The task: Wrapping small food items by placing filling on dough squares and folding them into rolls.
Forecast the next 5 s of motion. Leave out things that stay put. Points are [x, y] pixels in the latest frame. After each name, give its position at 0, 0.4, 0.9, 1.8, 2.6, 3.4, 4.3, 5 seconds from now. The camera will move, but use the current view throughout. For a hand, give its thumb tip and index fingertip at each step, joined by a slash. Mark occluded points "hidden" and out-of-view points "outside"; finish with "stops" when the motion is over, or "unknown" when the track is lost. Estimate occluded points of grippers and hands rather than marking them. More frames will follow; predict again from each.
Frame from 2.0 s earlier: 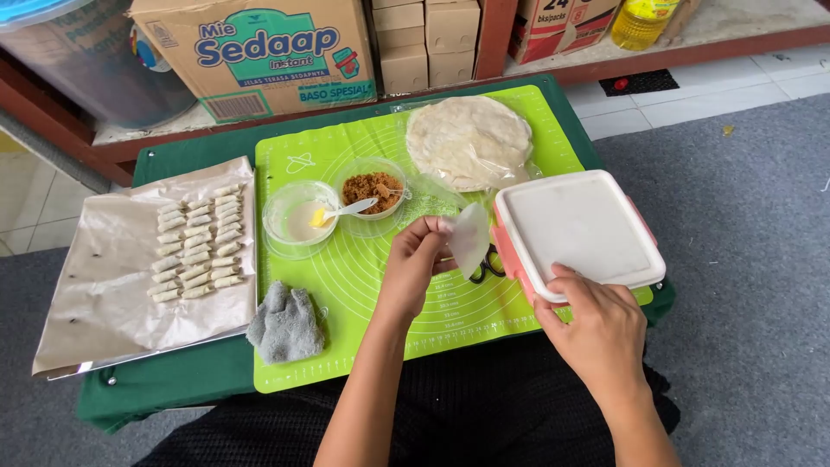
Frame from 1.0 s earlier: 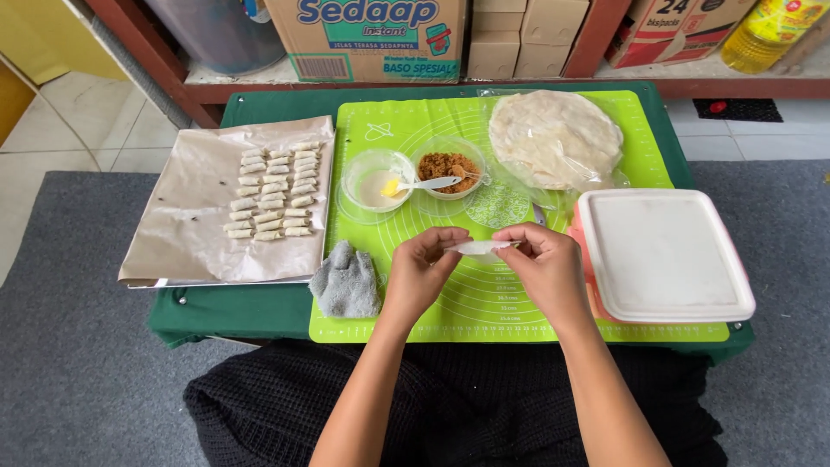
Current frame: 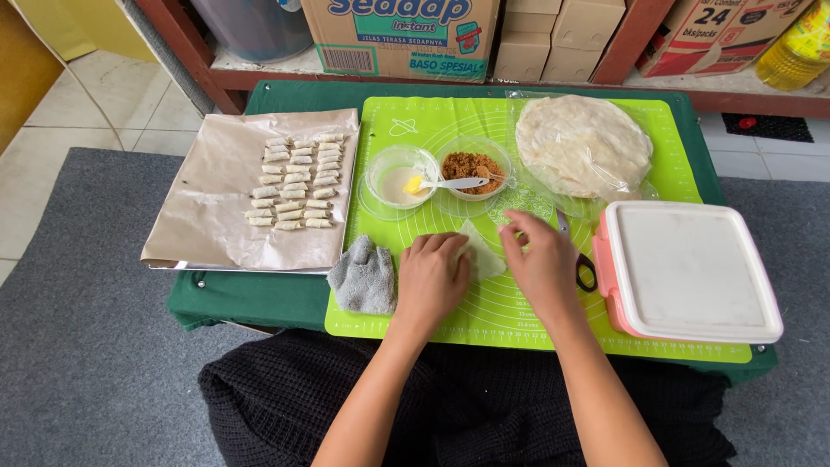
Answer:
left hand: [464, 258]/[466, 241] [468, 231]/[464, 198] [458, 233]/[459, 199] [453, 237]/[460, 200] stops
right hand: [499, 228]/[504, 213] [506, 188]/[509, 187] [505, 183]/[506, 185] [504, 183]/[502, 189] [514, 184]/[515, 187] [505, 193]/[503, 191] [518, 185]/[514, 191] [526, 186]/[520, 192]

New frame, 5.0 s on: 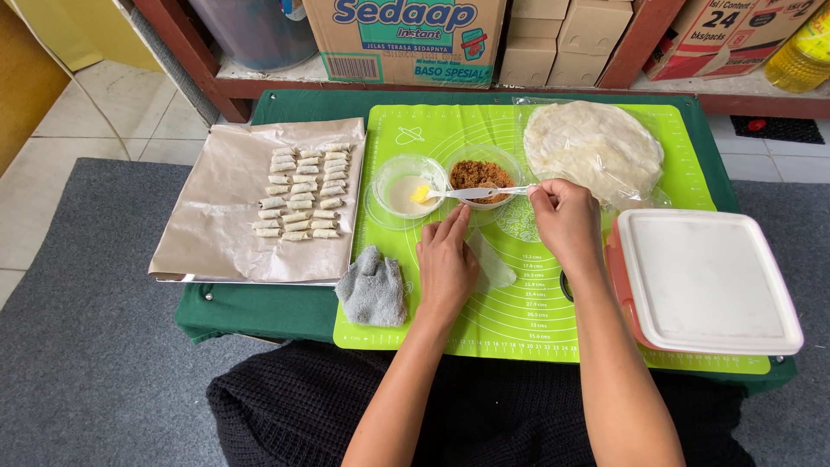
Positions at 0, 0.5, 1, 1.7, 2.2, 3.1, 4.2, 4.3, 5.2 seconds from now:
small clear plastic spoon: [514, 191] [523, 229] [510, 266] [503, 279] [512, 281] [506, 192] hidden hidden [502, 191]
pastry brush with yellow bristles: [453, 193] [453, 193] [453, 193] [453, 193] [453, 193] [453, 193] [457, 188] [459, 193] [500, 191]
left hand: [460, 250]/[467, 210] [447, 255]/[460, 217] [453, 284]/[454, 268] [454, 284]/[456, 271] [455, 284]/[455, 271] [456, 284]/[458, 271] [426, 250]/[403, 227] [428, 250]/[403, 228] [439, 274]/[413, 233]
right hand: [534, 194]/[528, 200] [550, 235]/[541, 240] [536, 271]/[532, 281] [516, 287]/[517, 288] [524, 284]/[525, 284] [525, 199]/[523, 203] [466, 186]/[469, 171] [467, 188]/[470, 174] [544, 172]/[541, 172]

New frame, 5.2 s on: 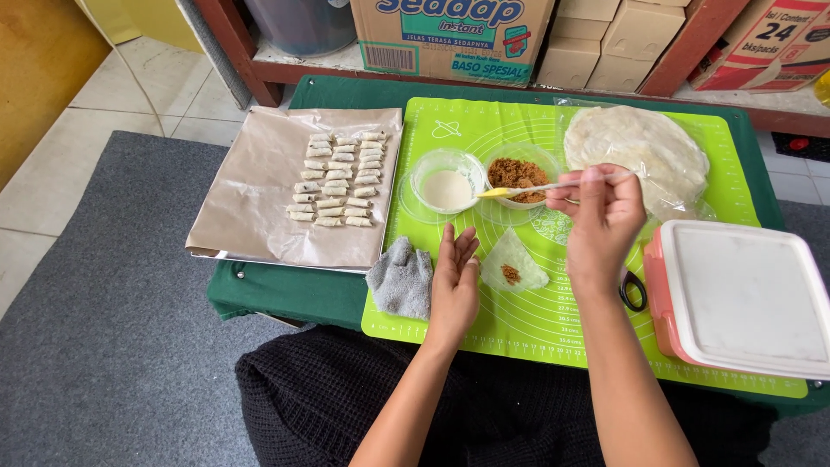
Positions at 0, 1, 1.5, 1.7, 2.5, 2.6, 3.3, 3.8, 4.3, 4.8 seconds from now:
pastry brush with yellow bristles: [542, 188] [560, 224] [554, 223] [557, 224] [496, 182] [484, 187] [481, 198] stops
left hand: [473, 267]/[448, 224] [478, 280]/[454, 227] [478, 280]/[454, 228] [480, 278]/[454, 226] [475, 278]/[453, 227] [474, 276]/[453, 227] [483, 279]/[482, 264] [483, 274]/[472, 275] [494, 277]/[489, 280] [505, 273]/[504, 276]
right hand: [595, 171]/[591, 171] [606, 210]/[604, 211] [598, 207]/[595, 207] [608, 206]/[604, 208] [528, 173]/[536, 168] [504, 184]/[508, 176] [536, 273]/[525, 264] [524, 299]/[512, 293] [525, 303]/[513, 295] [524, 304]/[520, 303]

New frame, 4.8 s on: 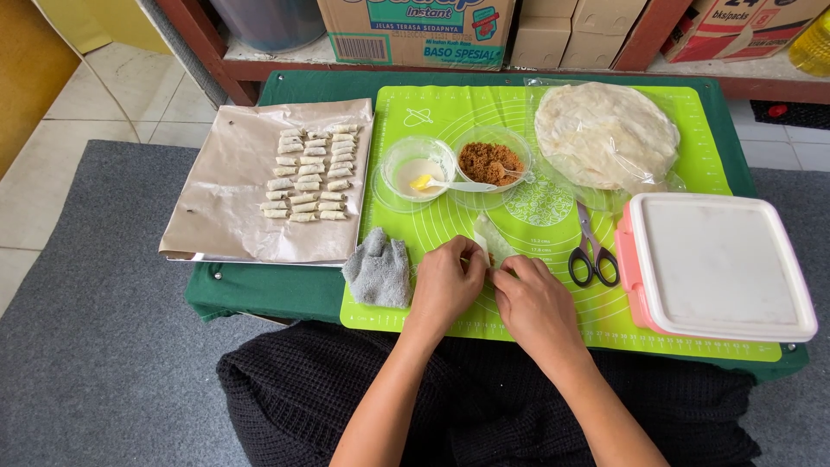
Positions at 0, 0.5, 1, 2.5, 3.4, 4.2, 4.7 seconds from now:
left hand: [477, 258]/[477, 262] [475, 259]/[481, 247] [479, 257]/[482, 252] [483, 260]/[485, 246] [481, 260]/[485, 245] [477, 258]/[485, 247] [478, 262]/[480, 234]
right hand: [500, 288]/[496, 287] [499, 285]/[494, 283] [502, 281]/[491, 263] [521, 262]/[527, 256] [488, 261]/[489, 257] [497, 253]/[494, 244] [498, 255]/[496, 240]

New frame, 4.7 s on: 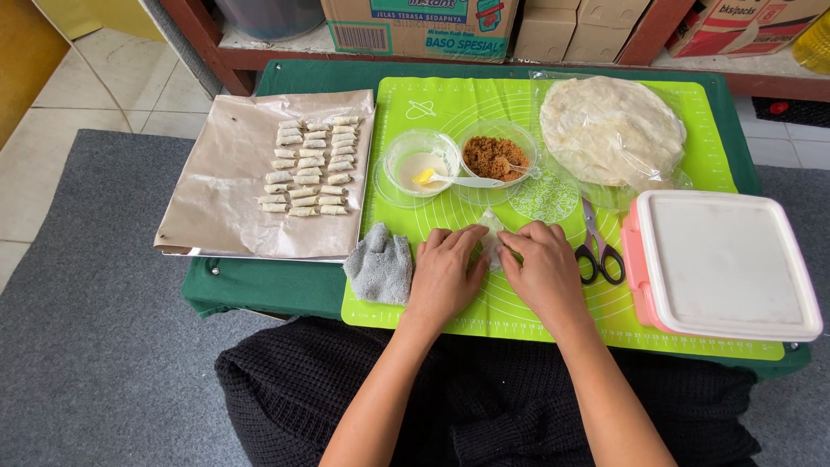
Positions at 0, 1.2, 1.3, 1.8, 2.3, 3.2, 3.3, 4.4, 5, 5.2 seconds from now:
left hand: [483, 260]/[484, 231] [478, 264]/[480, 261] [480, 263]/[484, 260] [484, 256]/[490, 254] [473, 264]/[487, 258] [483, 260]/[485, 254] [486, 258]/[486, 254] [489, 258]/[490, 252] stops

